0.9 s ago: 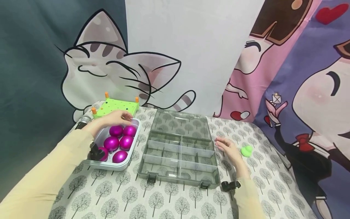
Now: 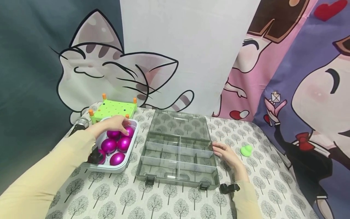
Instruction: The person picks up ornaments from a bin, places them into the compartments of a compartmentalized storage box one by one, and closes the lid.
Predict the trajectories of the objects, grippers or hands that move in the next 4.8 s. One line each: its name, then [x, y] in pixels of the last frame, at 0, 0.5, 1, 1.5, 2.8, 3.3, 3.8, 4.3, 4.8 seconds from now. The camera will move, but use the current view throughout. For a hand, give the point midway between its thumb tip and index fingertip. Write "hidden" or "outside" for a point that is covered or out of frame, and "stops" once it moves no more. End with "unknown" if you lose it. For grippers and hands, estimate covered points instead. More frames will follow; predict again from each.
shiny magenta ball ornament: [128, 131] [128, 132] [129, 133] [129, 133] [136, 112] [160, 110] [180, 117] [191, 129] [196, 137]
left hand: [128, 129] [129, 132] [130, 135] [130, 135] [137, 111] [163, 109] [183, 117] [195, 129] [199, 139]

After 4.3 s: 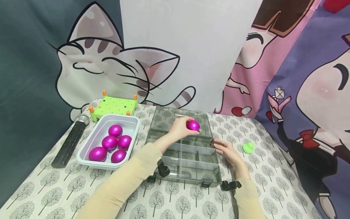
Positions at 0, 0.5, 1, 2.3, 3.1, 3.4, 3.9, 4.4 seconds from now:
shiny magenta ball ornament: [193, 126] [198, 134] [197, 137] [194, 142] stops
left hand: [197, 127] [201, 136] [200, 140] [198, 140] [166, 124] [147, 118] [125, 119] [118, 125]

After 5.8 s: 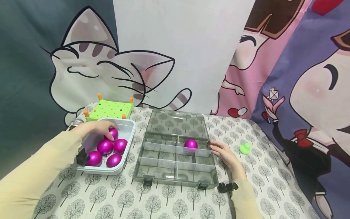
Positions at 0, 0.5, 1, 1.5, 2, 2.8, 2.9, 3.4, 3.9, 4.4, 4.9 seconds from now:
shiny magenta ball ornament: [112, 134] [111, 133] [111, 130] [113, 127] [121, 120] [147, 120] [149, 122] [159, 132] [159, 135] stops
left hand: [113, 135] [113, 134] [113, 132] [115, 128] [122, 120] [147, 121] [151, 123] [161, 133] [161, 138] stops

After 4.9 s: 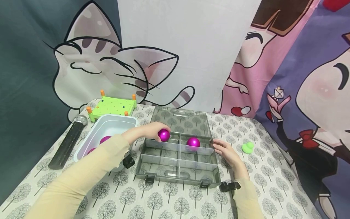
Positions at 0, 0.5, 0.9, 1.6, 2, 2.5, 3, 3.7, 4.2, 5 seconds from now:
shiny magenta ball ornament: [123, 143] [123, 143] [123, 143] [123, 143] [123, 143] [123, 143] [123, 142] [124, 142] [124, 139] [122, 128]
left hand: [165, 137] [164, 131] [151, 124] [130, 128] [123, 132] [125, 138] [124, 142] [124, 145] [124, 140] [124, 129]

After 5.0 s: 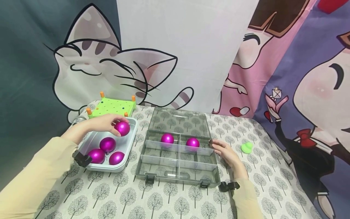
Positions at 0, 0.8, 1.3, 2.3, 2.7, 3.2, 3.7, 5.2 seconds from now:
shiny magenta ball ornament: [122, 128] [146, 122] [167, 127] [202, 147] [206, 153] [207, 155] [207, 155] [205, 158]
left hand: [124, 130] [148, 122] [169, 129] [205, 151] [209, 156] [208, 158] [209, 158] [187, 145]

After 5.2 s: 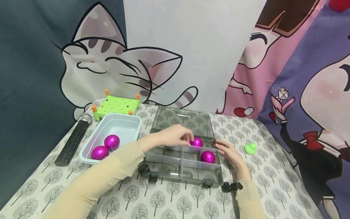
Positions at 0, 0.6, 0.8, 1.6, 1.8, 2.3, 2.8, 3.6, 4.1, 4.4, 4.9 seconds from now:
shiny magenta ball ornament: [112, 142] [112, 142] [112, 142] [112, 142] [112, 142] [113, 142] [113, 141] [119, 128] [135, 118] [150, 117] [172, 124]
left hand: [191, 144] [161, 135] [150, 132] [121, 135] [119, 138] [115, 144] [116, 143] [124, 129] [139, 119] [153, 117] [176, 125]

